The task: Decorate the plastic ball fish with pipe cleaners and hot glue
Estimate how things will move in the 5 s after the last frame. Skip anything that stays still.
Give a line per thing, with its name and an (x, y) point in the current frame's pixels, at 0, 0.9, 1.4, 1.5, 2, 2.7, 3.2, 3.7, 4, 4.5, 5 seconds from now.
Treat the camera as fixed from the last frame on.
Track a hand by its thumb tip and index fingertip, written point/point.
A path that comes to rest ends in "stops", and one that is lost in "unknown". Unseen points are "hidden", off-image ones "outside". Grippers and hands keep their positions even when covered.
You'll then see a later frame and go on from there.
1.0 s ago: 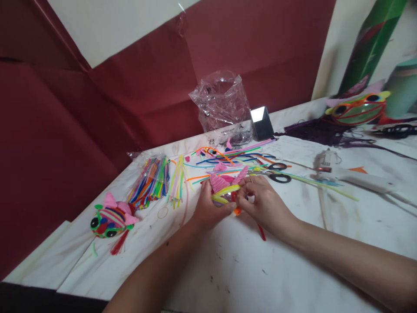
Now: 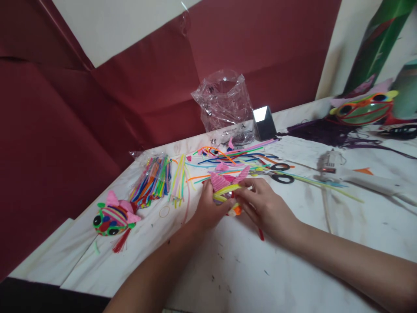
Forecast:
red pipe cleaner: (260, 231) (252, 229) (252, 228) (253, 229) (253, 229) (249, 215) (249, 220) (236, 199) (236, 199) (250, 223) (251, 222)
right hand: (240, 197)/(232, 196) (235, 199)/(235, 204) (235, 198)/(236, 204) (234, 198)/(236, 204) (233, 197)/(236, 204) (240, 195)/(239, 195) (242, 204)/(241, 210) (242, 208)/(238, 211) (243, 207)/(239, 212) (242, 202)/(245, 211) (243, 201)/(245, 209)

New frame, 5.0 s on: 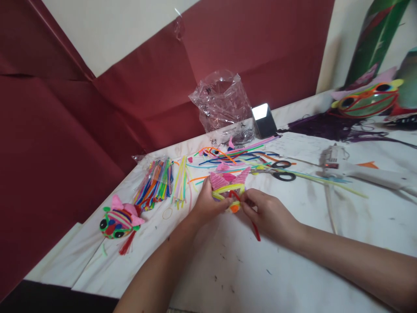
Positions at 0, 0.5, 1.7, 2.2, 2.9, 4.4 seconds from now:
red pipe cleaner: (251, 222) (251, 220) (250, 214) (250, 216) (247, 213) (245, 219)
right hand: (243, 201)/(246, 209) (242, 201)/(235, 202) (242, 202)/(236, 203) (242, 201)/(236, 202) (243, 201)/(241, 206) (238, 204)/(246, 207)

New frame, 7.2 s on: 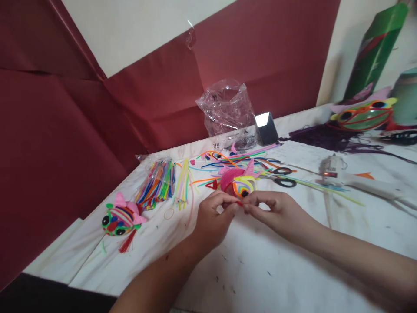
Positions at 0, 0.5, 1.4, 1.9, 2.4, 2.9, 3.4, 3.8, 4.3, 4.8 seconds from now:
red pipe cleaner: (239, 203) (241, 202) (238, 201) (241, 204) (238, 198) (243, 203) (242, 212) (244, 199) (246, 195) (273, 189)
left hand: (238, 205)/(242, 206) (241, 204)/(238, 205) (238, 198)/(232, 201) (240, 200)/(237, 202) (240, 206)/(237, 210) (240, 206)/(238, 212) (239, 205)/(239, 211) (242, 201)/(238, 200) (230, 196)/(227, 196) (246, 187)/(242, 169)
right hand: (245, 205)/(247, 215) (246, 203)/(245, 212) (241, 203)/(242, 208) (239, 209)/(243, 208) (240, 202)/(246, 205) (240, 206)/(248, 211) (243, 214)/(248, 219) (241, 200)/(248, 206) (241, 195)/(248, 201) (268, 193)/(276, 199)

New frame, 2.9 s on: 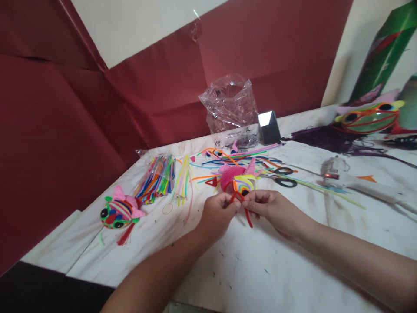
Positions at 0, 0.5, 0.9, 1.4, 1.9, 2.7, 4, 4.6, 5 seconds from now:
plastic ball fish with pink fins and yellow trim: (238, 182) (238, 182) (238, 182) (238, 182) (244, 180) (227, 185) stops
red pipe cleaner: (242, 201) (242, 210) (245, 196) (246, 192) (274, 188) (240, 199) (237, 202) (238, 204) (238, 207)
left hand: (239, 204)/(237, 210) (238, 203)/(239, 208) (243, 198)/(238, 198) (230, 193)/(227, 194) (246, 185)/(243, 167) (225, 195)/(221, 177) (224, 197)/(222, 178) (231, 197)/(222, 178) (231, 194)/(219, 178)
right hand: (240, 204)/(248, 208) (242, 211)/(247, 216) (241, 198)/(248, 204) (242, 193)/(248, 199) (269, 192)/(276, 198) (237, 197)/(245, 203) (240, 193)/(246, 200) stops

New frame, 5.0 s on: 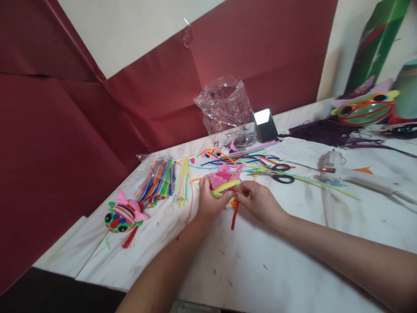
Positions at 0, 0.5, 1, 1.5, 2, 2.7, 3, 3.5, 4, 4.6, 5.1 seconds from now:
red pipe cleaner: (237, 206) (236, 199) (233, 201) (233, 202) (232, 202) (230, 203) (229, 200) (228, 197) (230, 193) (232, 192) (235, 195)
left hand: (229, 193)/(217, 179) (225, 189)/(214, 179) (225, 189)/(214, 178) (225, 188)/(214, 179) (225, 188)/(214, 179) (225, 188)/(214, 179) (225, 189)/(213, 178) (225, 190)/(215, 178) (225, 200)/(216, 176) (223, 195)/(214, 178) (234, 204)/(232, 193)
right hand: (237, 192)/(243, 199) (239, 193)/(244, 201) (235, 195)/(242, 201) (237, 199)/(236, 202) (235, 197)/(230, 201) (236, 196)/(236, 205) (234, 196)/(235, 204) (234, 194)/(235, 201) (235, 194)/(237, 202) (237, 194)/(240, 199) (238, 197)/(243, 204)

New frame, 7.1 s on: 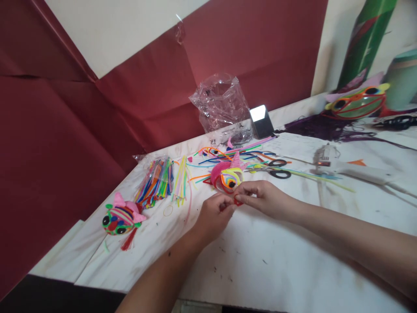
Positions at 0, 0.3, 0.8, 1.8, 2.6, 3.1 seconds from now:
plastic ball fish with pink fins and yellow trim: (227, 177) (227, 177) (227, 177) (201, 184) (205, 183) (207, 184)
red pipe cleaner: (237, 201) (231, 193) (225, 189) (204, 184) (210, 187) (213, 186)
left hand: (233, 206)/(233, 210) (229, 200)/(226, 204) (223, 195)/(221, 199) (202, 189)/(203, 189) (205, 192)/(208, 193) (205, 189)/(208, 190)
right hand: (234, 198)/(235, 204) (237, 183)/(244, 194) (244, 178)/(249, 186) (214, 182)/(220, 183) (214, 187)/(215, 191) (217, 188)/(223, 194)

